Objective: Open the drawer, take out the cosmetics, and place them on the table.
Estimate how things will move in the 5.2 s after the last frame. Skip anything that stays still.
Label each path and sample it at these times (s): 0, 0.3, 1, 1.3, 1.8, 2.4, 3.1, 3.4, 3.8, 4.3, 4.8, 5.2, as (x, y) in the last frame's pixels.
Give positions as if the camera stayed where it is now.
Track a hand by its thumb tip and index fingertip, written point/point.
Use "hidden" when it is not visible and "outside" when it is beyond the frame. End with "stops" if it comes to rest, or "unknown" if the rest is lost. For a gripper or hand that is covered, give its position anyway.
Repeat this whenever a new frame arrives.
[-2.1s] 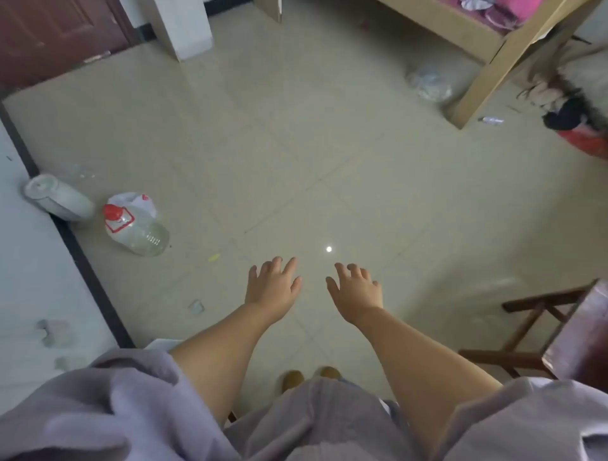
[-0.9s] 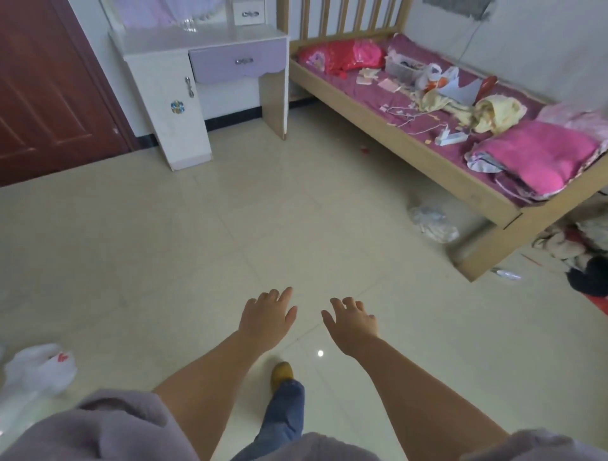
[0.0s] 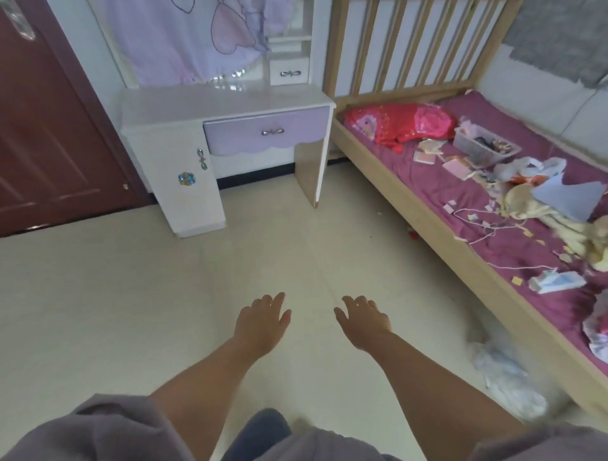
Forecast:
wide drawer with lilac front: (268, 131) (268, 131) (268, 131) (268, 131) (271, 133) (275, 137) (277, 148) (277, 148) (280, 127) stops
black eyeliner pen: hidden hidden hidden hidden hidden (298, 118) (298, 118) (298, 118) (298, 118) (302, 142) (295, 99) (289, 100)
brown lip pen with pale cap: hidden hidden hidden hidden hidden (300, 120) (300, 120) (300, 120) (300, 120) (303, 142) (306, 98) (293, 102)
left hand: (287, 319)/(280, 317) (289, 228)/(283, 222) (271, 135)/(266, 143) (266, 127)/(264, 134) (264, 136)/(268, 140) (272, 149)/(277, 149) (277, 162)/(281, 161) (280, 162)/(282, 157) (299, 123)/(301, 126) (296, 135)/(295, 133) (291, 92)/(290, 89) (285, 88)/(284, 89)
right hand: (338, 307)/(344, 297) (325, 232)/(329, 230) (297, 137)/(300, 138) (289, 128)/(291, 130) (282, 134)/(278, 138) (291, 146)/(288, 150) (293, 159)/(290, 158) (293, 158)/(289, 157) (308, 123)/(304, 126) (303, 132)/(300, 132) (303, 86)/(304, 84) (288, 87)/(289, 90)

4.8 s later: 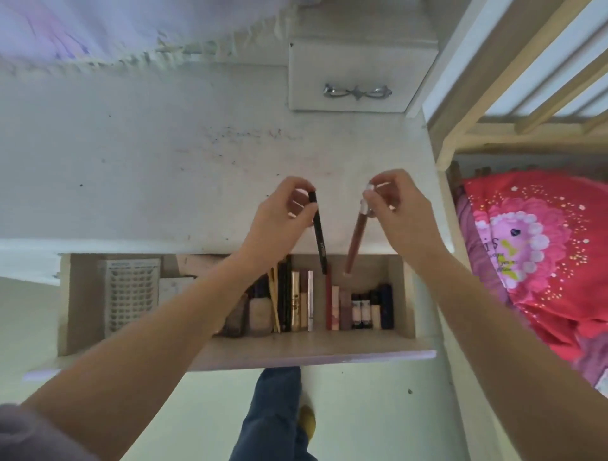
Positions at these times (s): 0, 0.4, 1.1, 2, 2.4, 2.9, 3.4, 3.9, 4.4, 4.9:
black eyeliner pen: (318, 233) (326, 173) (333, 169) stops
brown lip pen with pale cap: (358, 233) (337, 179) (340, 171) stops
silver makeup pen: (311, 299) (311, 299) (311, 299) (306, 300) (302, 188) (322, 160) stops
red makeup pen: (329, 299) (329, 299) (329, 299) (324, 292) (366, 184) (344, 166) stops
peach and brown lip tube: (303, 304) (303, 304) (303, 304) (303, 304) (303, 304) (303, 304) (303, 304) (310, 303) (307, 167) (321, 160)
light pink lip tube: (335, 308) (335, 308) (335, 308) (335, 308) (335, 308) (335, 308) (335, 308) (335, 304) (364, 167) (359, 167)
left hand: (314, 204)/(314, 192) (324, 137)/(323, 134) (309, 291)/(308, 276) (305, 285)/(303, 269) (303, 160)/(301, 146) (318, 142)/(313, 124) (299, 289)/(297, 271) (313, 282)/(316, 267) (308, 128)/(305, 128) (316, 251)/(323, 252)
right hand: (364, 190)/(369, 184) (337, 132)/(339, 135) (338, 289)/(330, 274) (315, 270)/(322, 270) (364, 162)/(364, 161) (349, 148)/(353, 151) (339, 301)/(334, 280) (330, 286)/(333, 284) (363, 137)/(366, 143) (355, 247)/(347, 249)

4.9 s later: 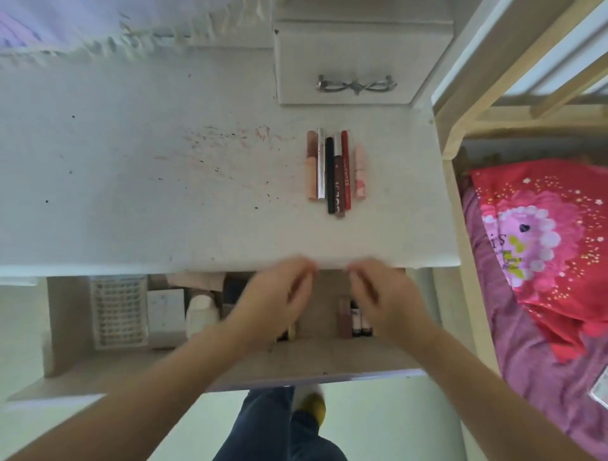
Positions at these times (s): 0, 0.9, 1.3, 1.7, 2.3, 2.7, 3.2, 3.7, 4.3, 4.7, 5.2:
gold mascara tube: (292, 331) (301, 315) (282, 167) (306, 163) stops
mauve lip gloss: (345, 317) (347, 317) (389, 170) (371, 165) stops
long black eyebrow pencil: (284, 307) (284, 307) (284, 307) (284, 307) (284, 307) (289, 286) (295, 300) (288, 171) stops
small pale stick with black ends: (356, 319) (356, 319) (356, 319) (356, 319) (356, 319) (345, 313) (365, 304) (387, 161) stops
small pale stick with black ends: (367, 326) (367, 326) (367, 326) (367, 326) (367, 326) (367, 326) (367, 326) (367, 326) (367, 326) (362, 316) (358, 294)
short black makeup pencil: hidden hidden hidden hidden hidden hidden hidden (276, 304) (276, 304) (289, 298) (290, 281)
left hand: (310, 275)/(318, 274) (311, 313)/(310, 303) (285, 131)/(284, 126) (304, 135)/(296, 119) (275, 311)/(277, 294) (275, 297)/(278, 272) (293, 318)/(290, 317) (293, 158)/(282, 176) (282, 312)/(281, 304) (278, 298)/(280, 289) (299, 266)/(295, 269)
right hand: (353, 271)/(345, 270) (331, 320)/(335, 308) (394, 139)/(396, 144) (375, 138)/(371, 136) (353, 315)/(347, 302) (343, 310)/(339, 295) (360, 293)/(358, 281) (386, 140)/(385, 136) (365, 307)/(356, 302) (365, 316)/(357, 301) (359, 268)/(345, 262)

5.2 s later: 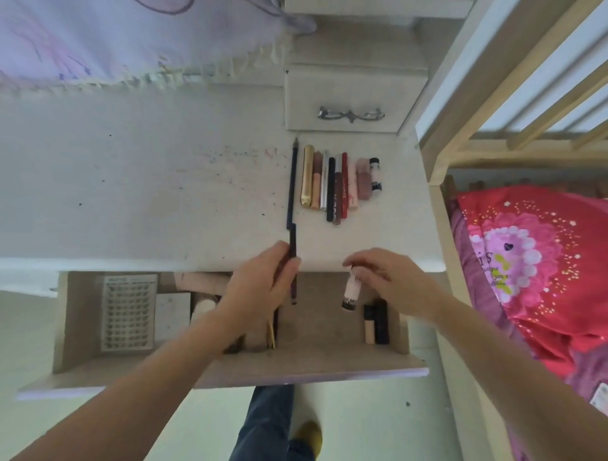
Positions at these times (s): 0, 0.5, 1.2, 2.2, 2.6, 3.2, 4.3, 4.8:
small pale stick with black ends: (352, 290) (388, 176) (383, 175) stops
short black makeup pencil: (294, 263) (283, 176) (289, 178) stops
slim black makeup pencil: (276, 323) (276, 323) (276, 323) (252, 194) (283, 188) stops
small beige concealer with black cap: (370, 325) (370, 325) hidden (409, 188) (395, 181) stops
navy lipstick case: (382, 322) (382, 322) (382, 322) (382, 322) (382, 322) hidden (393, 251) (409, 179)
large yellow makeup brush: (273, 290) (273, 290) (273, 290) (273, 290) (273, 290) (272, 300) (262, 216) (280, 176)
left hand: (301, 260)/(297, 263) (284, 158)/(274, 176) (277, 315)/(281, 314) (254, 184)/(250, 193) (282, 167)/(277, 186) (274, 304)/(270, 300) (269, 218)/(268, 230) (281, 174)/(271, 192)
right hand: (354, 266)/(341, 262) (388, 156)/(380, 156) (369, 320)/(360, 303) (411, 162)/(407, 156) (393, 159)/(394, 158) (377, 314)/(369, 304) (407, 231)/(404, 222) (410, 149)/(399, 154)

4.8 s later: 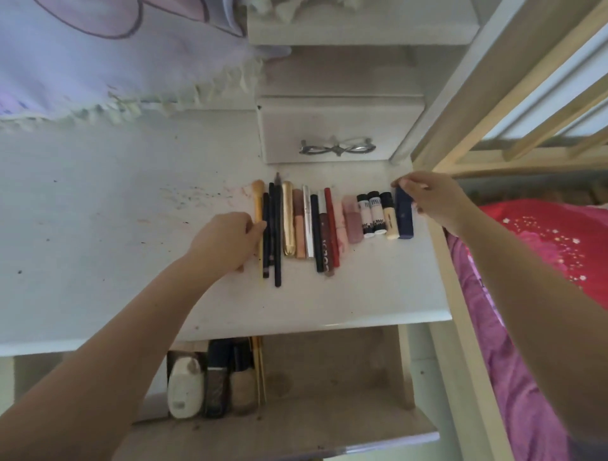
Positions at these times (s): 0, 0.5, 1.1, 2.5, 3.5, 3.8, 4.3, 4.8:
large yellow makeup brush: (259, 221) (269, 211) stops
yellow makeup brush with dark bristles: (257, 369) (257, 369) (259, 380) (231, 230) (248, 211) stops
thin yellow makeup brush: (262, 369) (262, 369) (267, 369) (253, 228) (261, 215) stops
thin black-handled makeup brush: hidden hidden hidden hidden (299, 349) (263, 365) (220, 231) (209, 229)
beige foundation bottle with black cap: (243, 379) (243, 379) (243, 379) (243, 379) (262, 368) (224, 405) (179, 136) (233, 126)
left hand: (261, 218)/(251, 239) (229, 316)/(233, 317) (249, 329)/(248, 330) (206, 258)/(206, 260) (273, 381)/(254, 365) (240, 426)/(240, 390) (192, 156)/(188, 128) (232, 148)/(219, 121)
right hand: (405, 180)/(392, 184) (382, 272)/(364, 265) (262, 355)/(274, 348) (215, 287)/(225, 290) (297, 358)/(305, 353) (243, 346)/(242, 338) (207, 205)/(213, 182) (200, 246)/(204, 231)

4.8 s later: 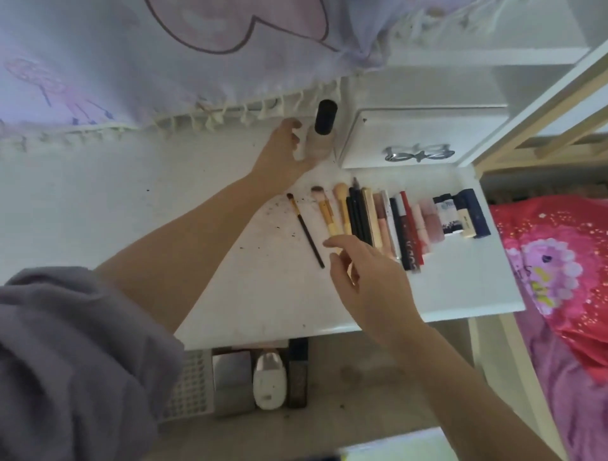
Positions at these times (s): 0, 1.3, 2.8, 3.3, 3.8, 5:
white oval bottle: (270, 380) (241, 273) (266, 136) stops
dark square foundation bottle: (297, 374) (324, 268) (298, 136) stops
silver rectangular compact: (233, 383) (233, 383) (240, 387) (225, 427) (241, 229) (247, 226)
peach squeeze tube: (263, 346) (263, 346) (255, 344) (295, 394) (245, 171) (242, 183)
left hand: (320, 157)/(302, 130) (242, 279)/(230, 258) (231, 380)/(229, 347) (225, 411)/(225, 393) (218, 208)/(226, 205) (174, 400)/(164, 362)
right hand: (331, 253)/(323, 239) (314, 271)/(324, 234) (285, 350)/(267, 320) (310, 393)/(310, 399) (261, 170)/(259, 162) (209, 383)/(214, 372)

